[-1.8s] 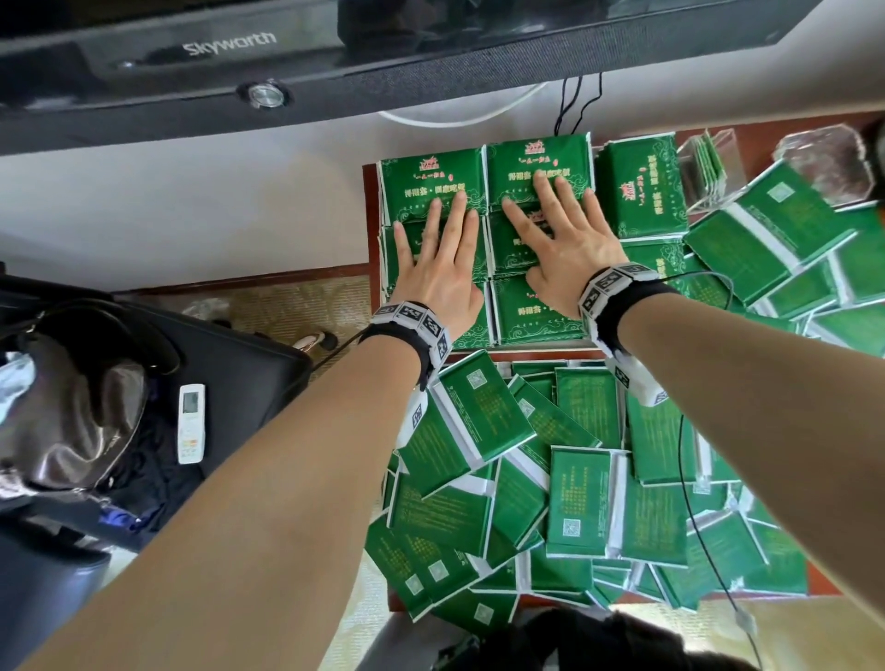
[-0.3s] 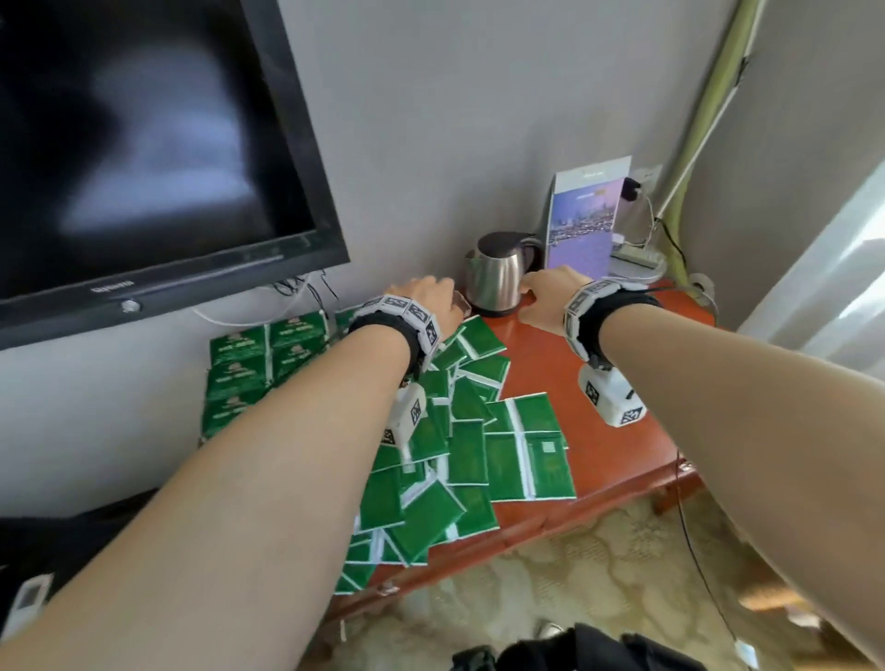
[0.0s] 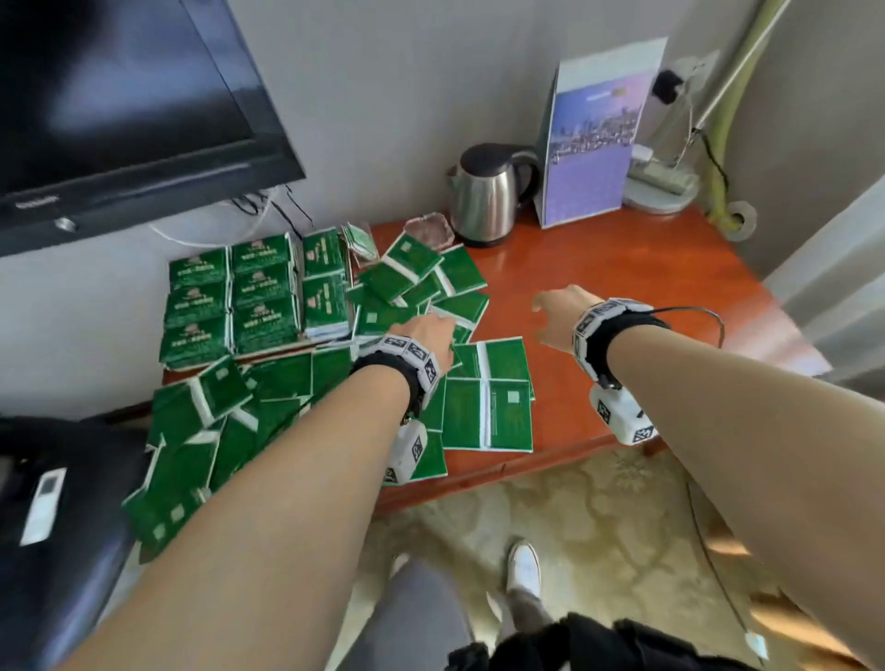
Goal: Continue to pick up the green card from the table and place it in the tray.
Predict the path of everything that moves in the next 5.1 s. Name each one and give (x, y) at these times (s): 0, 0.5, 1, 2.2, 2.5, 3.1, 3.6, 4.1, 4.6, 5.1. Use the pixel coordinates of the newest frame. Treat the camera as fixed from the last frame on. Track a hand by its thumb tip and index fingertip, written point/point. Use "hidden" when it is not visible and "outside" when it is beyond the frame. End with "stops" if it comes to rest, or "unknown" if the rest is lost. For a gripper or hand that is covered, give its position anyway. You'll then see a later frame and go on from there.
green card with white stripe: (487, 414) (487, 414) (500, 408) (498, 379) (503, 380) (516, 421) (521, 446) (457, 336) (34, 167) (56, 153)
green card with white stripe: (489, 360) (489, 360) (496, 345) (557, 379) (558, 377) (577, 410) (580, 426) (541, 341) (104, 147) (110, 134)
left hand: (448, 347)/(447, 329) (504, 407)/(496, 376) (505, 408)/(496, 378) (497, 354)/(498, 338) (492, 367)/(495, 352) (526, 452)/(511, 396) (496, 460)/(518, 421) (411, 349)/(437, 292) outside (19, 181)/(13, 122)
right hand: (538, 327)/(535, 310) (530, 369)/(539, 372) (512, 362)/(518, 366) (566, 348)/(561, 342) (572, 355)/(565, 342) (574, 451)/(549, 389) (592, 449)/(548, 410) (536, 363)/(499, 306) (183, 180)/(97, 84) (165, 156)/(129, 122)

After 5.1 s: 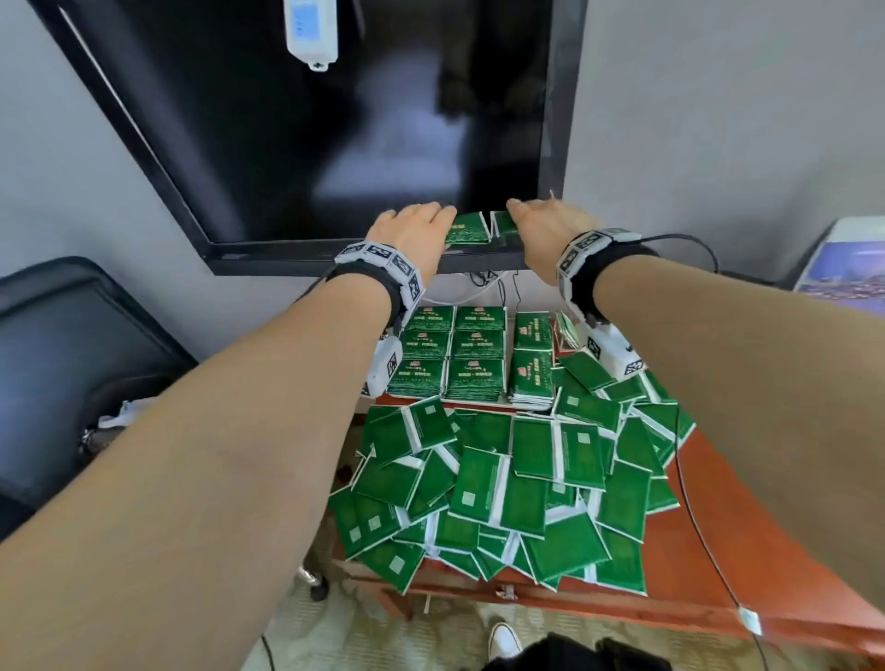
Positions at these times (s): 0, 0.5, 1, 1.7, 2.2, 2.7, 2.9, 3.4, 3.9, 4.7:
green card with white stripe: (466, 228) (434, 278) (426, 377) (425, 371) stops
green card with white stripe: (506, 223) (467, 269) (465, 377) (471, 376) stops
green card with white stripe: (557, 451) (557, 451) (557, 451) (557, 451) (557, 451) (557, 451) (557, 451) (557, 451) (577, 472) (593, 474)
green card with white stripe: (624, 499) (624, 499) (624, 499) (624, 499) (624, 499) (624, 499) (624, 499) (624, 499) (621, 505) (667, 493)
left hand: (436, 241)/(447, 205) (407, 287)/(425, 261) (405, 386)/(432, 360) (431, 388)/(438, 356) (445, 388)/(451, 351) (563, 368)/(567, 332) (599, 406)/(594, 371) (573, 466)/(594, 443) (561, 465)/(596, 442) (609, 456)/(603, 436)
right hand: (543, 245)/(520, 218) (494, 283)/(476, 263) (485, 380)/(466, 355) (478, 386)/(455, 357) (467, 392)/(467, 354) (619, 376)/(620, 342) (676, 409)/(668, 375) (690, 462)/(677, 450) (621, 492)/(635, 462) (696, 475)/(688, 459)

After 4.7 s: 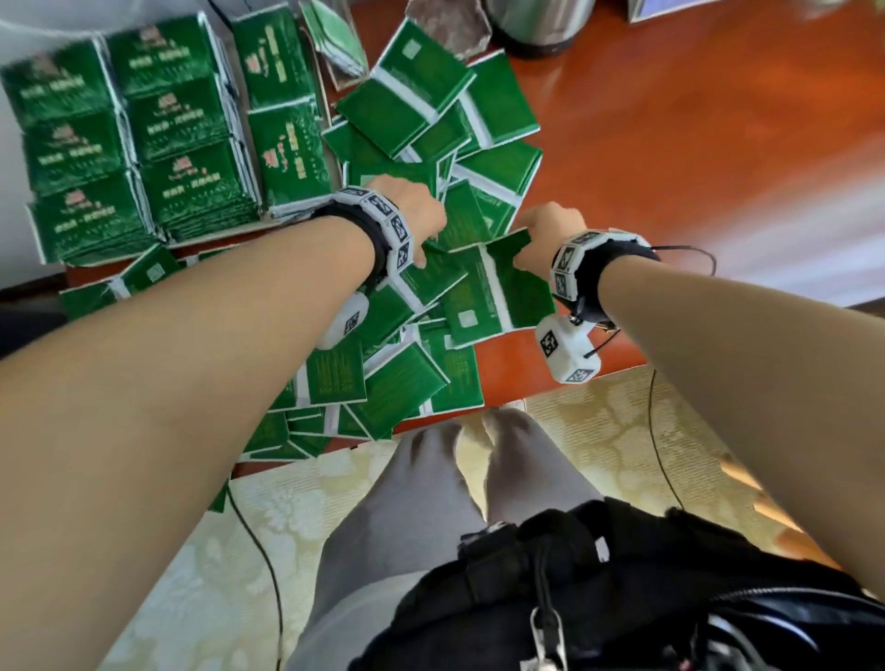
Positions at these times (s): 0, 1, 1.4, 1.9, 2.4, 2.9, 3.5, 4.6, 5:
green card with white stripe: (408, 291) (561, 291) (546, 321) (549, 356) (595, 393) hidden hidden (278, 104) (280, 134)
green card with white stripe: (495, 288) (642, 287) (646, 321) (654, 359) (691, 409) hidden hidden (276, 2) (265, 51)
left hand: (422, 262)/(414, 230) (560, 302)/(558, 256) (588, 357)/(570, 292) (567, 400)/(572, 331) (556, 411)/(591, 359) unknown
right hand: (528, 251)/(521, 227) (651, 284)/(629, 243) (615, 351)/(623, 289) (616, 393)/(613, 325) (701, 396)/(653, 351) unknown

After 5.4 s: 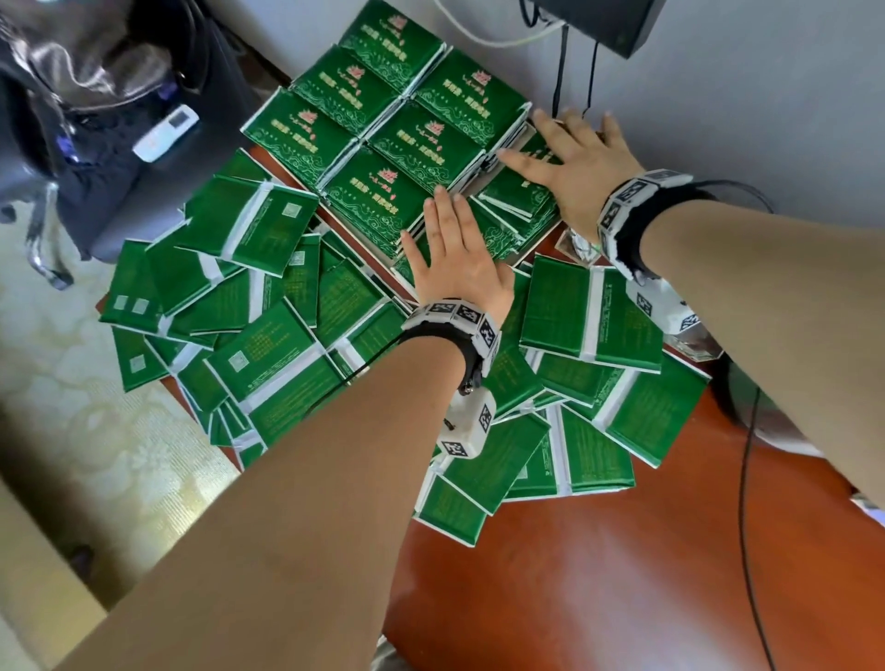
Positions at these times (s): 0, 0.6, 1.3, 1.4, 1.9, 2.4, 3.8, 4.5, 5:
green card with white stripe: (477, 238) (468, 238) hidden hidden hidden (451, 257) stops
green card with white stripe: (526, 183) (523, 185) (540, 174) stops
green card with white stripe: (592, 313) (592, 313) (592, 313) (592, 313) (592, 313) (592, 313) (571, 368) (486, 560) (473, 567)
green card with white stripe: (643, 401) (643, 401) (643, 401) (643, 401) (643, 401) (643, 401) (632, 477) (504, 670) outside
left hand: (499, 257)/(453, 198) (508, 264)/(452, 201) (696, 243)/(683, 173) (737, 291)/(733, 221) (767, 441)/(829, 377) (592, 374)/(629, 341) (603, 339)/(625, 346) (499, 543)/(517, 540) (452, 626)/(504, 561)
right hand: (578, 193)/(502, 144) (548, 213)/(493, 159) outside outside outside (716, 506)/(720, 473) (658, 504)/(684, 512) outside outside/(528, 652)

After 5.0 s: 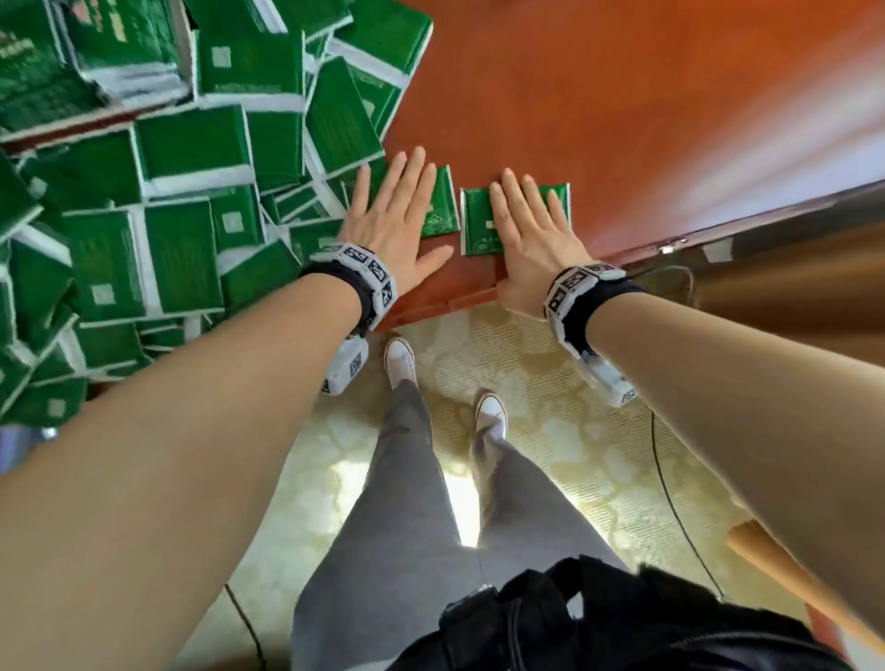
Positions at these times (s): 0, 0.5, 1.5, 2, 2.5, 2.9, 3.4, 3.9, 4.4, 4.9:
green card with white stripe: (422, 202) (444, 298) hidden hidden hidden hidden outside outside outside outside
green card with white stripe: (514, 217) (532, 259) hidden hidden hidden hidden outside outside outside outside
left hand: (451, 241)/(425, 163) (428, 323)/(453, 256) unknown
right hand: (505, 278)/(501, 186) (524, 308)/(515, 237) unknown

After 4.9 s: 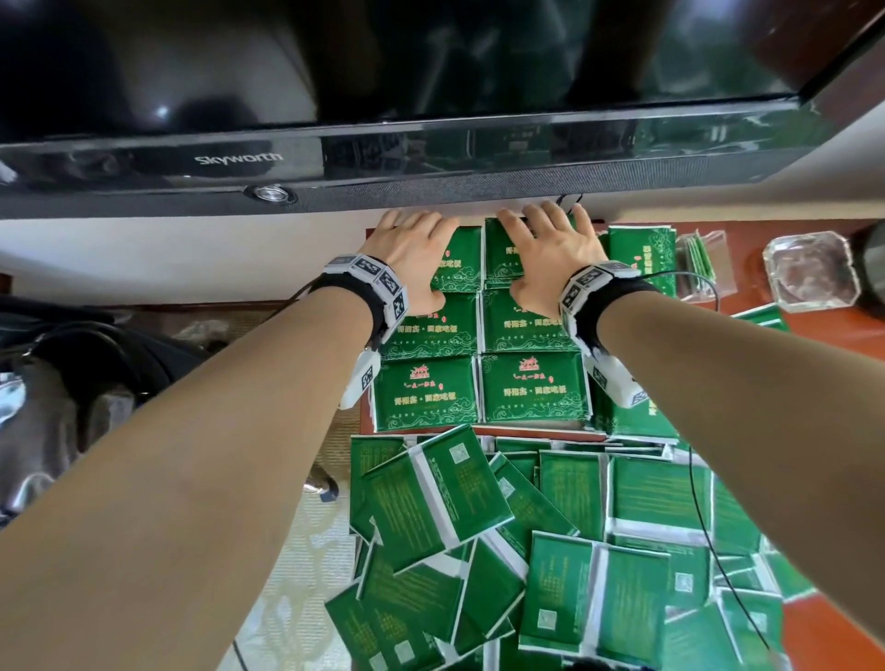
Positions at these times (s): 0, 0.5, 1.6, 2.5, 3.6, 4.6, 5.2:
green card with white stripe: (718, 429) (718, 429) (718, 429) (742, 445) outside outside outside
green card with white stripe: (805, 516) (805, 516) (805, 516) (803, 504) outside outside hidden
left hand: (441, 298)/(449, 223) (469, 317)/(470, 223) (813, 606)/(817, 513) (721, 468)/(725, 396) outside outside outside
right hand: (517, 286)/(507, 210) (551, 293)/(547, 204) outside (762, 485)/(818, 481) outside outside outside

